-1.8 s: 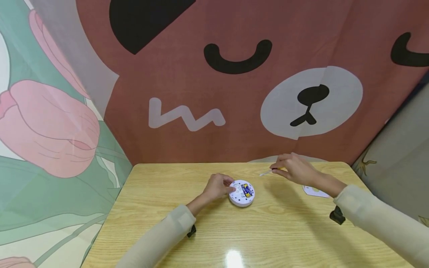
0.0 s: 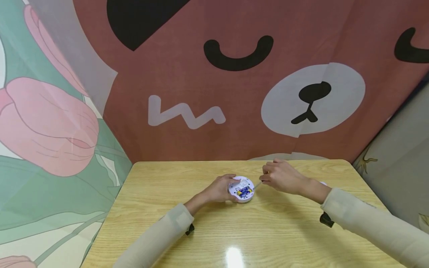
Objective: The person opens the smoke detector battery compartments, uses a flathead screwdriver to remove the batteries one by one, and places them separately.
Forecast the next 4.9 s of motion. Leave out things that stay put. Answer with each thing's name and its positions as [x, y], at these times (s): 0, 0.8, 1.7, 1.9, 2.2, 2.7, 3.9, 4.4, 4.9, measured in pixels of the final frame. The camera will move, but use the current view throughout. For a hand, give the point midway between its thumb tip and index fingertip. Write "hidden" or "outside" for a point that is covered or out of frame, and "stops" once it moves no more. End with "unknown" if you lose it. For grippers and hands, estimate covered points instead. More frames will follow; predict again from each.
yellow-handled flathead screwdriver: [261, 182] [257, 185] [254, 186] [254, 187] [258, 187] [262, 191] [265, 191] [265, 189] [268, 183]
right hand: [264, 182] [262, 185] [262, 185] [262, 186] [263, 188] [263, 192] [261, 193] [264, 191] [267, 185]

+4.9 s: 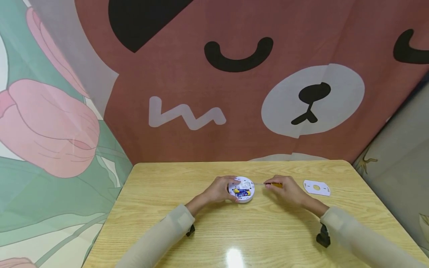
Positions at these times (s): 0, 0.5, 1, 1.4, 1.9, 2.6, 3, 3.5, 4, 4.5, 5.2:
yellow-handled flathead screwdriver: [268, 184] [271, 175] [270, 171] [270, 167] [268, 167] [268, 169] [268, 170] [272, 170] stops
right hand: [267, 186] [270, 177] [269, 172] [269, 169] [267, 169] [267, 170] [267, 171] [270, 169] [267, 170] [261, 176] [254, 184]

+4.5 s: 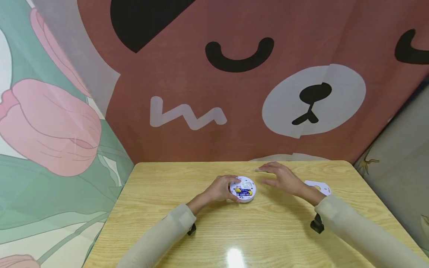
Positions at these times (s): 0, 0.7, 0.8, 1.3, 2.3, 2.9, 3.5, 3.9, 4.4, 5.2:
blue and yellow battery: [245, 194] [245, 194] [245, 194] [245, 194] [245, 193] [246, 193] [248, 193] [250, 192] [252, 191] [257, 184]
right hand: [262, 176] [254, 184] [254, 185] [249, 191] [245, 194] [245, 195] [246, 195] [246, 195] [248, 193] [254, 186]

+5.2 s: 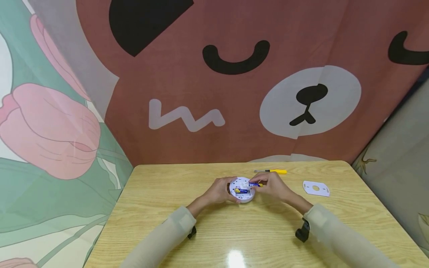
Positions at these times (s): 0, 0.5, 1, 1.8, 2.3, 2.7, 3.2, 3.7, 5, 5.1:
blue and yellow battery: [256, 185] [262, 182] [269, 180] [283, 176] [290, 175] [293, 175] [293, 176] [292, 177] hidden hidden
right hand: [253, 186] [259, 184] [267, 181] [281, 177] [288, 176] [290, 176] [290, 177] [289, 178] [286, 175] [285, 175]

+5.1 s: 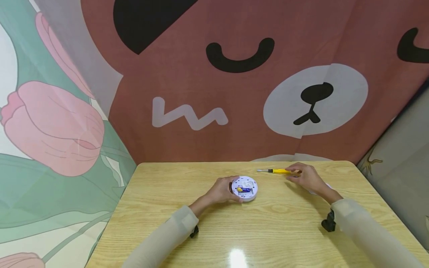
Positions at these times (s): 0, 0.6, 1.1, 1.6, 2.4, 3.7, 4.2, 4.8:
right hand: [288, 175] [282, 174] [274, 175] [268, 178] [259, 181] [245, 188] [242, 190] [241, 191]

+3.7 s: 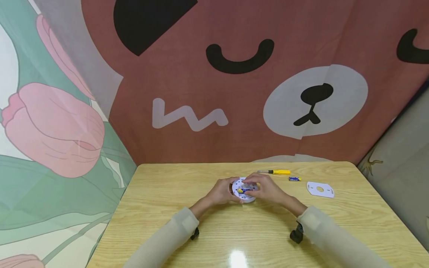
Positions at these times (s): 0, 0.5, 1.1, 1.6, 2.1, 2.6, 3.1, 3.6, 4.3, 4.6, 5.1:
blue and yellow battery: [245, 191] [245, 190] [245, 190] [246, 190] [246, 190] [250, 187] [255, 185] [264, 183] [269, 181] [271, 180] [273, 180]
right hand: [245, 189] [242, 191] [241, 192] [241, 192] [242, 192] [246, 189] [252, 188] [260, 185] [266, 182] [267, 181] [270, 180]

